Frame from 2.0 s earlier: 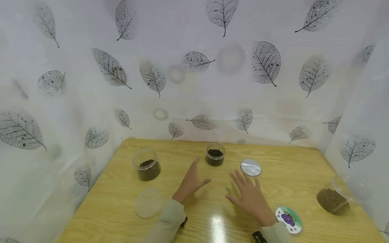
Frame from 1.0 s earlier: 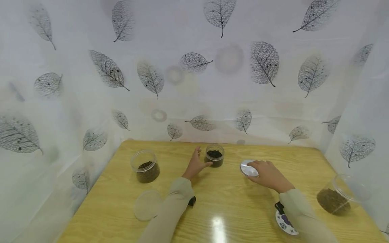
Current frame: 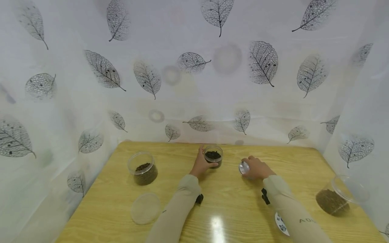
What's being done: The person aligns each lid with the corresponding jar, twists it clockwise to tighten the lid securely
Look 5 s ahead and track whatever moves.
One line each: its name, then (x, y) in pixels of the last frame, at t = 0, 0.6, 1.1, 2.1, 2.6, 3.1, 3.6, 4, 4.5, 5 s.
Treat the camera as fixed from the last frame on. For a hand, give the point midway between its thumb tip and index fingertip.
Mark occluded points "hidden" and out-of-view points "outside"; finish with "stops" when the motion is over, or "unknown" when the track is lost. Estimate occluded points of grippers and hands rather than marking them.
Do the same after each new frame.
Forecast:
small clear jar with dark contents: (213, 157) (213, 156) (213, 157) (210, 160) (211, 169) (212, 180) (211, 187) (211, 191) stops
round silver lid: (246, 168) (244, 168) (244, 168) (241, 167) (240, 173) (239, 180) (235, 185) (233, 188) (227, 190) (222, 193)
left hand: (210, 153) (212, 156) (213, 156) (210, 159) (211, 169) (211, 181) (211, 188) (211, 193) (214, 195) (215, 194)
right hand: (242, 170) (241, 170) (241, 170) (238, 168) (237, 172) (235, 180) (231, 185) (229, 188) (221, 191) (217, 192)

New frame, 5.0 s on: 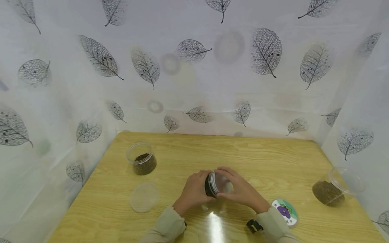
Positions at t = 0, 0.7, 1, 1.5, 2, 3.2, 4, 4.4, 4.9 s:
right hand: (216, 184) (215, 184) (216, 185) (220, 187) (219, 186) (218, 187) (221, 189) (218, 192) (219, 191)

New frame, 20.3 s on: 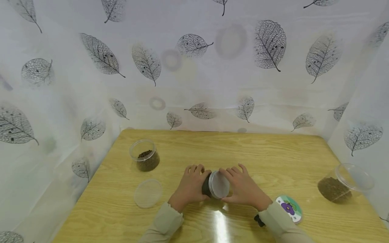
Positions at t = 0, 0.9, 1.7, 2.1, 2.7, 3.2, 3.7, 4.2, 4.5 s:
small clear jar with dark contents: (210, 185) (209, 184) (217, 159) (220, 145) (223, 146) stops
round silver lid: (219, 184) (220, 183) (218, 151) (221, 137) (225, 140) stops
left hand: (210, 186) (210, 186) (216, 157) (219, 144) (222, 146) (222, 146) (220, 145) (217, 148) (215, 154)
right hand: (220, 186) (221, 185) (223, 153) (227, 139) (229, 142) (230, 142) (230, 144) (234, 148) (234, 155)

